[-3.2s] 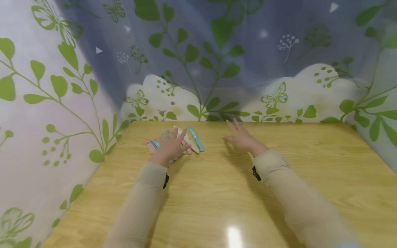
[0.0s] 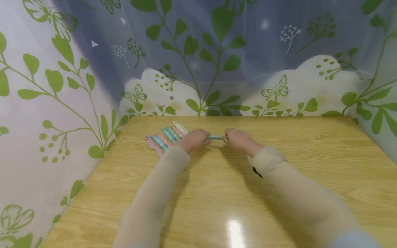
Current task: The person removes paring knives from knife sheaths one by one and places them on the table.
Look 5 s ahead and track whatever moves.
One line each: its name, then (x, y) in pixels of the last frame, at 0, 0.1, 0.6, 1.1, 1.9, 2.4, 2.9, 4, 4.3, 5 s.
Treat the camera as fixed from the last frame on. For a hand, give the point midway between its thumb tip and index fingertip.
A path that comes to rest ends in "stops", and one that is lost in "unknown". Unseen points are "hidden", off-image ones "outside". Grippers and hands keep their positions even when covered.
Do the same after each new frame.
blue-handled paring knife with white blade: (222, 138) (225, 137) (243, 142) (247, 150) (249, 153) stops
blue knife sheath: (212, 138) (215, 137) (233, 143) (237, 150) stops
left hand: (210, 140) (213, 141) (229, 145) (236, 151) stops
right hand: (224, 140) (227, 139) (242, 144) (247, 152) stops

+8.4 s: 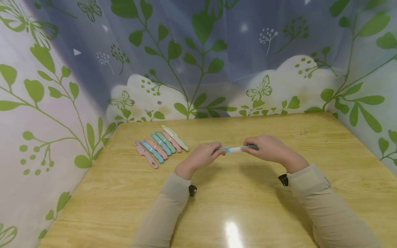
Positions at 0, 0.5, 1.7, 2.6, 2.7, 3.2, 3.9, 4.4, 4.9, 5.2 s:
blue-handled paring knife with white blade: (242, 148) (242, 148) (244, 147) (245, 146) (245, 146) (246, 146) (249, 144) (250, 138) (239, 132) (232, 131)
blue knife sheath: (223, 149) (223, 149) (222, 149) (221, 148) (221, 148) (221, 148) (218, 145) (214, 141) (209, 134) (210, 129)
left hand: (224, 151) (223, 152) (222, 151) (221, 151) (221, 151) (221, 151) (217, 148) (212, 142) (209, 136) (210, 133)
right hand: (241, 149) (240, 149) (242, 149) (243, 148) (243, 148) (244, 148) (247, 146) (247, 140) (238, 135) (229, 132)

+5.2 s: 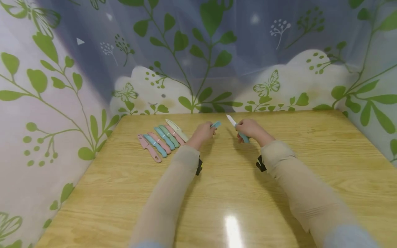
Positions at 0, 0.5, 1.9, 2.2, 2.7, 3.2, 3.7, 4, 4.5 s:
blue-handled paring knife with white blade: (237, 127) (223, 129) (219, 136) stops
blue knife sheath: (215, 125) (208, 125) (209, 135) stops
cream-handled paring knife with dark blade: (180, 133) (180, 133) (180, 133) (180, 133) (180, 133) (180, 133) (178, 131) (179, 131) (186, 128)
cream knife sheath: (172, 125) (172, 125) (172, 125) (172, 125) (172, 125) (172, 125) (171, 125) (171, 124) (185, 121)
left hand: (215, 129) (208, 131) (208, 134) (207, 134) (197, 121) (195, 125) (186, 132) (185, 132) (190, 134)
right hand: (235, 128) (223, 130) (219, 136) stops

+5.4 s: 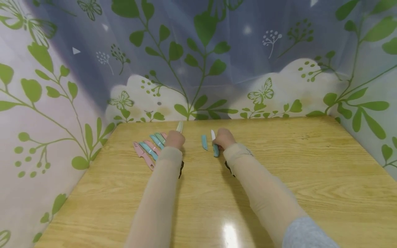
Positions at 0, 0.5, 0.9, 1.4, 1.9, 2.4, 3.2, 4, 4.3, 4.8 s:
cream-handled paring knife with dark blade: (178, 134) (177, 132) (183, 131) (201, 135) (214, 143) (222, 147) (231, 152) stops
cream knife sheath: (180, 127) (184, 124) (193, 120) (215, 125) (226, 140) (233, 146) (241, 151) stops
left hand: (181, 139) (180, 136) (186, 132) (199, 137) (212, 146) (221, 149) (229, 154) stops
right hand: (215, 143) (216, 139) (219, 127) (226, 128) (223, 137) (227, 149) (237, 156) (240, 156) stops

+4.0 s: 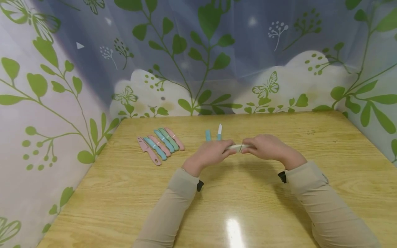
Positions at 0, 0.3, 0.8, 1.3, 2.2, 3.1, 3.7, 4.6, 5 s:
cream knife sheath: (246, 147) (247, 146) (248, 147) (248, 147) (248, 147) (250, 148) (256, 145) stops

